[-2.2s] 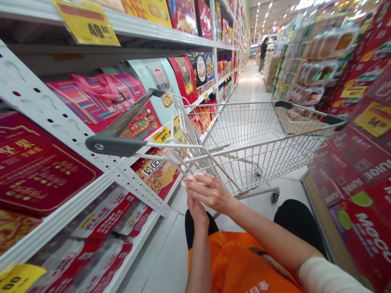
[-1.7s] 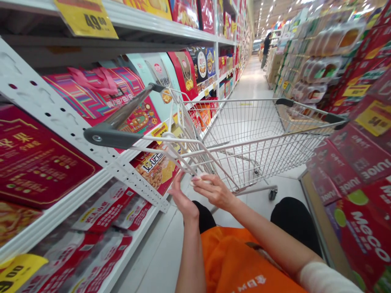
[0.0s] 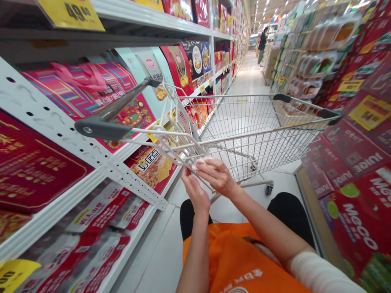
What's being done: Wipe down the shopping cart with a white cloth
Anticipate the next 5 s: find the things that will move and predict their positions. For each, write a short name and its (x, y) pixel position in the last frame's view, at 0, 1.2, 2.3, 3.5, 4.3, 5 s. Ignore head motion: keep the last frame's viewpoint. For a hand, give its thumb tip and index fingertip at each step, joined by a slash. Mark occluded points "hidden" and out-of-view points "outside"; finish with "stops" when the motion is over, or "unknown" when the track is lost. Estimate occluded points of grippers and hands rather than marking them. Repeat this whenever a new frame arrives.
white cloth: (199, 164) (209, 166) (223, 164) (237, 152) (250, 147) (266, 148)
left hand: (189, 177)/(187, 166) (191, 175)/(190, 167) (218, 170)/(213, 160) (231, 157)/(229, 146) (249, 154)/(249, 140) (244, 151)/(245, 143)
right hand: (203, 177)/(196, 174) (209, 177)/(202, 173) (225, 173)/(218, 168) (241, 162)/(233, 160) (257, 154)/(249, 154) (271, 152)/(264, 152)

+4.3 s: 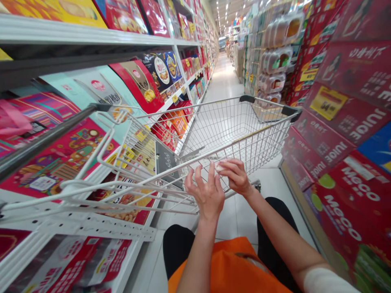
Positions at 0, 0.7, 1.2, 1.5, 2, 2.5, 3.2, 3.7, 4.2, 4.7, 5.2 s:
white cloth: (219, 167) (237, 162) (239, 163) (238, 159) (236, 167) (254, 160) (256, 171) (267, 167) (281, 160) (288, 157) (295, 148)
left hand: (216, 178)/(212, 163) (212, 175)/(211, 165) (240, 170)/(238, 156) (239, 164)/(235, 152) (235, 172)/(230, 161) (232, 176)/(227, 166) (256, 171)/(254, 156) stops
right hand: (227, 173)/(219, 175) (242, 166)/(235, 168) (240, 170)/(234, 170) (243, 164)/(238, 167) (245, 171)/(238, 174) (257, 168)/(248, 171) (261, 172)/(255, 173) (274, 168)/(266, 170) (288, 160)/(280, 162) (294, 156)/(287, 157) (299, 152)/(295, 149)

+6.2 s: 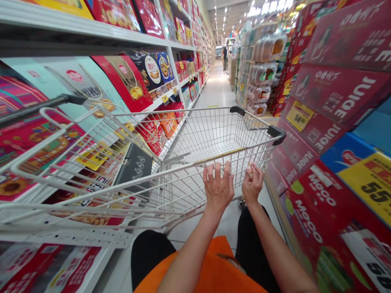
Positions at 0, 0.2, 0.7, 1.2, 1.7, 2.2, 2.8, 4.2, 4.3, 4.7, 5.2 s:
white cloth: (249, 169) (258, 163) (242, 170) (237, 169) (228, 174) (213, 180) (193, 192) (139, 216) (144, 221) (149, 224) (158, 226)
left hand: (231, 176)/(228, 162) (230, 181)/(229, 166) (210, 196)/(209, 183) (209, 195)/(210, 181) (189, 208)/(188, 196) (157, 214)/(142, 211) (156, 216)/(149, 210) (127, 236)/(137, 220) (126, 237)/(137, 220) (108, 250)/(133, 225) (108, 248)/(135, 225)
right hand: (249, 171)/(250, 164) (259, 166)/(259, 161) (243, 174)/(241, 167) (237, 175)/(234, 168) (229, 177)/(226, 172) (214, 184)/(211, 179) (194, 197)/(190, 190) (143, 228)/(131, 224) (149, 230)/(137, 226) (151, 235)/(141, 234) (162, 233)/(152, 232)

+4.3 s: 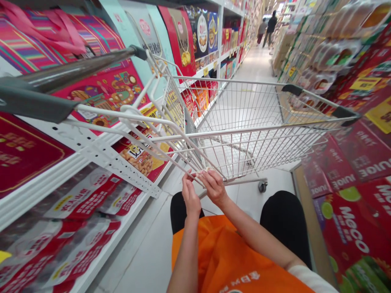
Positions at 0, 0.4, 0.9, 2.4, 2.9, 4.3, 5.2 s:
white cloth: (201, 173) (199, 178) (203, 183) (216, 181) (221, 180) (235, 159) (245, 159)
left hand: (187, 181)/(191, 172) (176, 186)/(188, 175) (176, 185)/(189, 175) (208, 173)/(210, 165) (209, 172)/(209, 164) (228, 167)/(221, 159) (237, 167)/(232, 157)
right hand: (203, 182)/(197, 175) (199, 188)/(193, 184) (205, 189)/(199, 186) (216, 185)/(211, 183) (226, 183)/(218, 181) (236, 167)/(232, 162) (242, 167)/(240, 162)

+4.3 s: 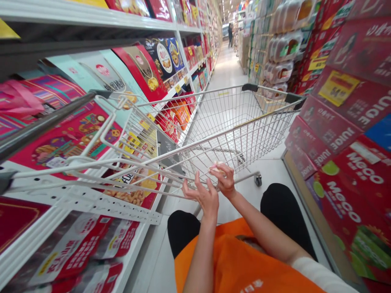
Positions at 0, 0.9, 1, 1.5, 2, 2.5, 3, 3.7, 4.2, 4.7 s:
white cloth: (214, 169) (224, 167) (221, 166) (226, 166) (228, 167) (231, 175) (228, 167) (213, 173) (236, 166) (240, 160)
left hand: (206, 180)/(197, 174) (215, 177)/(211, 168) (216, 178)/(211, 169) (215, 184)/(210, 173) (214, 186)/(210, 175) (214, 185)/(210, 175) (214, 186)/(210, 176) (212, 186)/(209, 176) (237, 180)/(234, 170) (240, 170)/(234, 159)
right hand: (217, 177)/(211, 173) (223, 174)/(219, 171) (221, 173)/(218, 169) (230, 174)/(223, 170) (231, 174)/(225, 170) (232, 179)/(228, 177) (230, 176)/(225, 173) (218, 183)/(212, 177) (242, 173)/(238, 166) (242, 168)/(236, 164)

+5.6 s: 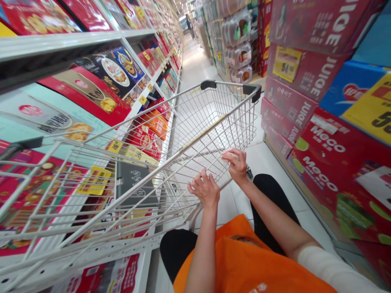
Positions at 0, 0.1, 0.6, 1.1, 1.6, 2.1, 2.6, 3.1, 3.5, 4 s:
white cloth: (226, 155) (225, 155) (230, 155) (232, 154) (233, 150) (236, 146) (240, 145) (241, 143) (243, 136) (243, 134)
right hand: (230, 160)/(222, 160) (230, 160)/(222, 161) (237, 159)/(228, 158) (239, 158)/(230, 155) (238, 153)/(232, 150) (239, 149)/(235, 144) (243, 149)/(239, 141) (244, 147)/(242, 138) (245, 141)/(244, 132) (244, 140)/(244, 131)

